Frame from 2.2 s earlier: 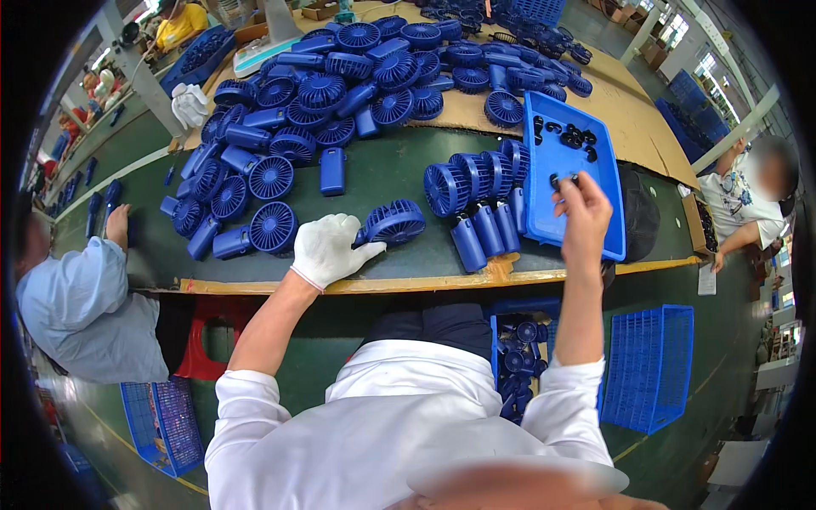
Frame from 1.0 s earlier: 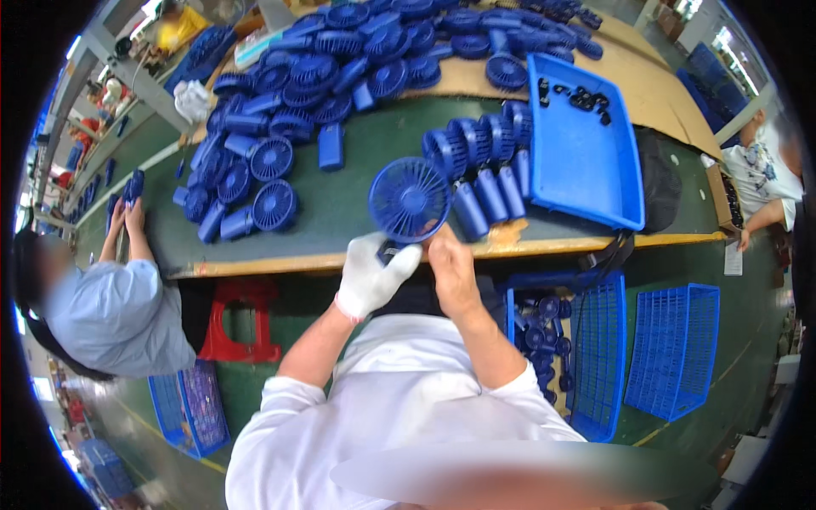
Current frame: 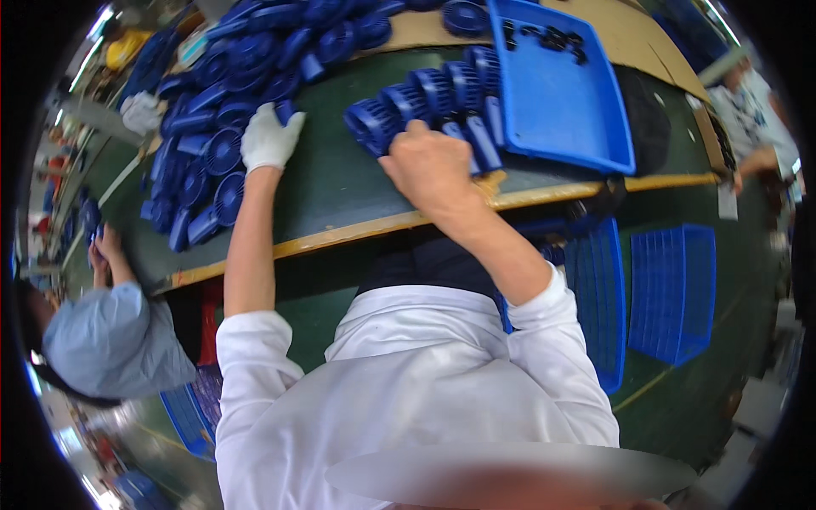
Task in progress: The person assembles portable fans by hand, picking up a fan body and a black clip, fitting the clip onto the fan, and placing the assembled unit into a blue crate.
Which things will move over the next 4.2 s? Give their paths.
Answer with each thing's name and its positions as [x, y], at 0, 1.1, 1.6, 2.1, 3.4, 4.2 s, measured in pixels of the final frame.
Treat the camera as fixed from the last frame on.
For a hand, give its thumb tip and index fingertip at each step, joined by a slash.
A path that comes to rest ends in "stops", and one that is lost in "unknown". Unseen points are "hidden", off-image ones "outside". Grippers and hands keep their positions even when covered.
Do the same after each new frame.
blue handheld fan: [279, 102] [323, 143] [304, 140] [306, 179] [362, 213] [385, 177]
black plastic clip: hidden [575, 50] [467, 175] [370, 222] [373, 228] hidden
left hand: [305, 114]/[274, 105] [347, 144]/[319, 146] [328, 135]/[314, 156] [331, 201]/[352, 193] [350, 224]/[369, 217] [231, 196]/[213, 191]
right hand: [391, 156]/[412, 149] [583, 57]/[588, 47] [458, 196]/[473, 144] [369, 239]/[370, 214] [368, 212]/[355, 224] [377, 196]/[397, 178]

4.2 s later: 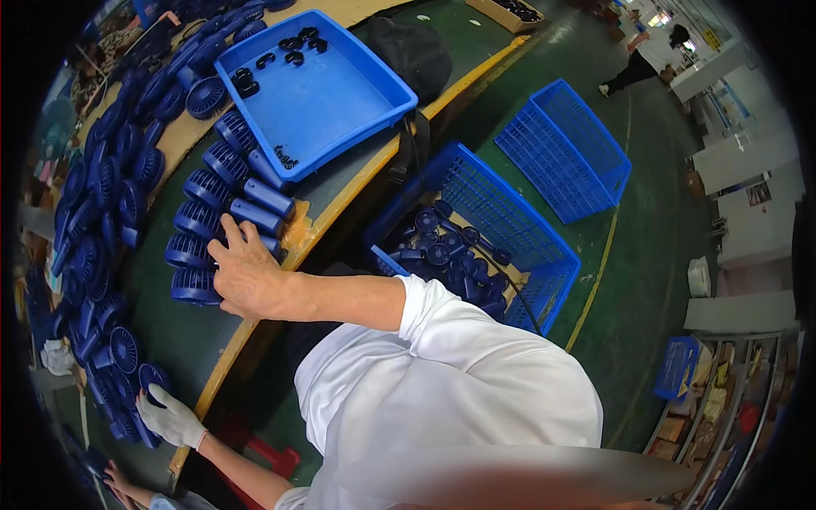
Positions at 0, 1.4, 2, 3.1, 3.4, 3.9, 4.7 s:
blue handheld fan: [153, 398] [218, 286] [224, 274] [214, 326] [220, 346] [219, 295] [222, 281]
bunch of three blue fans: [241, 175] [241, 175] [238, 177] [238, 219] [312, 246] [441, 250] hidden
left hand: [149, 383]/[137, 388] [233, 302]/[209, 302] [243, 285]/[215, 291] [220, 320]/[195, 318] [217, 337]/[199, 338] [230, 303]/[205, 299] [239, 291]/[214, 292]
right hand: [227, 304]/[229, 278] [446, 292]/[458, 293] [253, 216]/[246, 191] [260, 268]/[237, 235] [340, 294]/[336, 289] [438, 291]/[443, 265] [275, 100]/[286, 98]

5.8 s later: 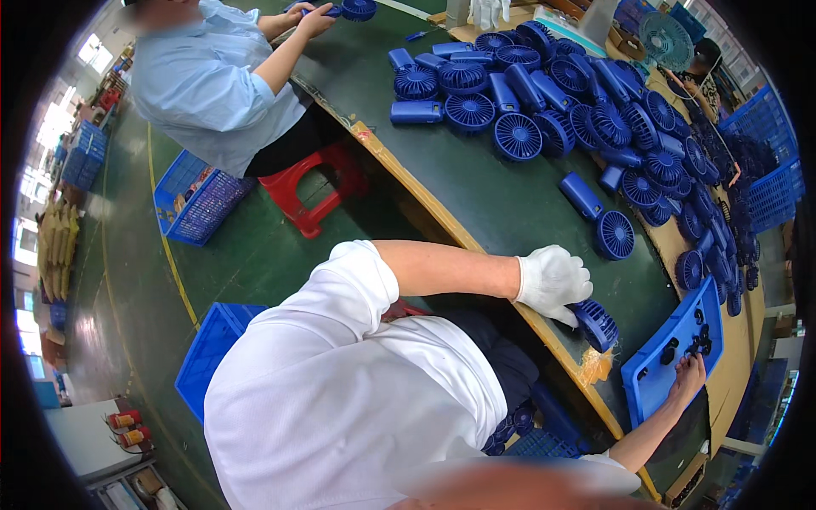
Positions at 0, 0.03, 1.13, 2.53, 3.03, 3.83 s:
blue handheld fan: [581, 312] [580, 310] [579, 297] [572, 312] [584, 332] [644, 329]
black plastic clip: [692, 351] [692, 347] [589, 326] [543, 310] hidden hidden
left hand: [567, 320]/[565, 291] [566, 319]/[565, 291] [578, 312]/[564, 331] [557, 319]/[543, 331] [560, 299]/[547, 338] [536, 204]/[534, 179]
right hand: [687, 352]/[692, 344] [688, 353]/[693, 345] [586, 332]/[596, 330] [578, 328]/[537, 305] [561, 321]/[556, 309] [630, 324]/[633, 339]

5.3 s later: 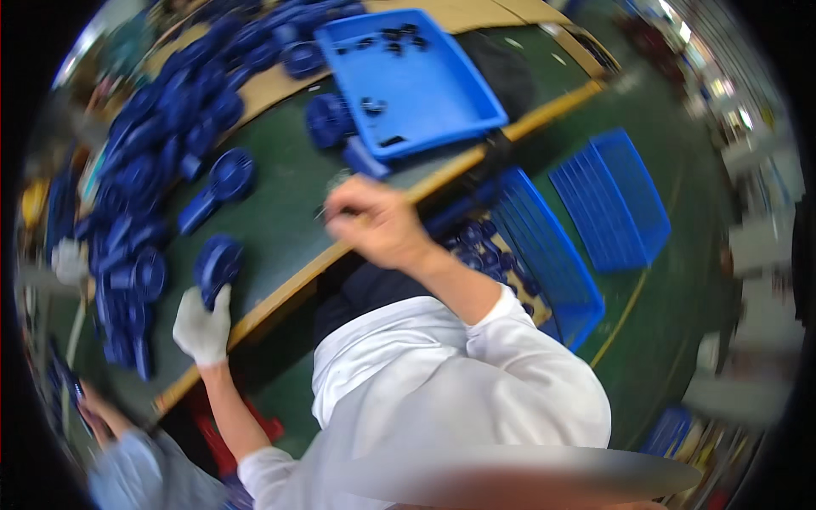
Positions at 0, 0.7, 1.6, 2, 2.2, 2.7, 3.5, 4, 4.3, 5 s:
blue handheld fan: [213, 283] [237, 278] [292, 266] [298, 177] [310, 157] [318, 153] stops
blue handheld fan: [221, 187] [221, 187] [221, 187] [221, 187] [222, 185] [262, 212] [270, 216] [213, 226] [262, 202] [343, 219]
black plastic clip: [329, 213] [298, 305] [324, 273] [317, 183] hidden hidden hidden hidden hidden hidden
black plastic clip: hidden hidden hidden hidden hidden hidden hidden [353, 165] [342, 193] hidden
left hand: [221, 289]/[203, 296] [235, 314]/[272, 285] [267, 277]/[311, 274] [242, 218]/[229, 210] [226, 178]/[205, 176] [276, 226]/[247, 227] [282, 229]/[260, 230] [244, 233]/[240, 224] [309, 224]/[284, 215] [319, 250]/[311, 250]
right hand: [335, 225]/[334, 216] [312, 316]/[299, 293] [294, 288]/[292, 268] [301, 193]/[320, 178] [311, 171]/[332, 157] [407, 100]/[410, 90] [407, 80]/[402, 60] [354, 193]/[358, 141] [340, 213]/[333, 201] [330, 219]/[327, 215]

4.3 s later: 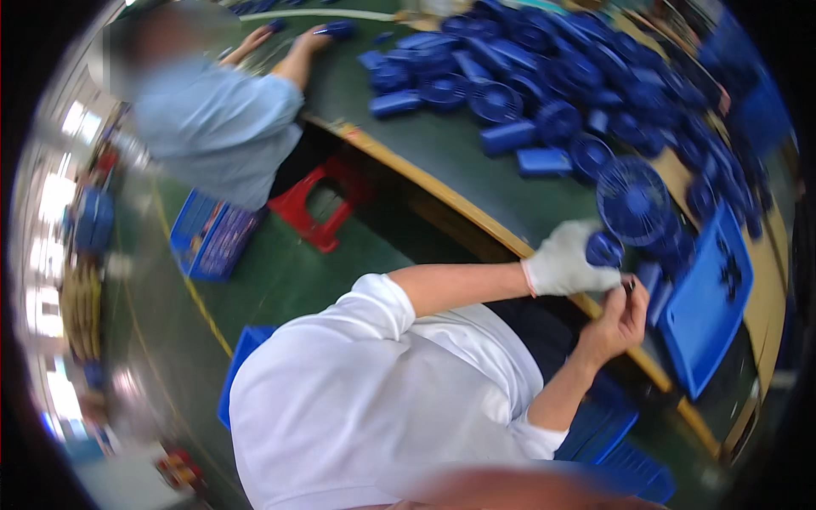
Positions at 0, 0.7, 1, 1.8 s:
blue handheld fan: [622, 224] [612, 296] [613, 293] [589, 261]
left hand: [616, 276]/[611, 246] [580, 282]/[580, 275] [576, 277]/[572, 272] [565, 276]/[562, 262]
right hand: [612, 289]/[620, 280] [599, 278]/[601, 273] [585, 293]/[595, 277] [583, 282]/[587, 277]

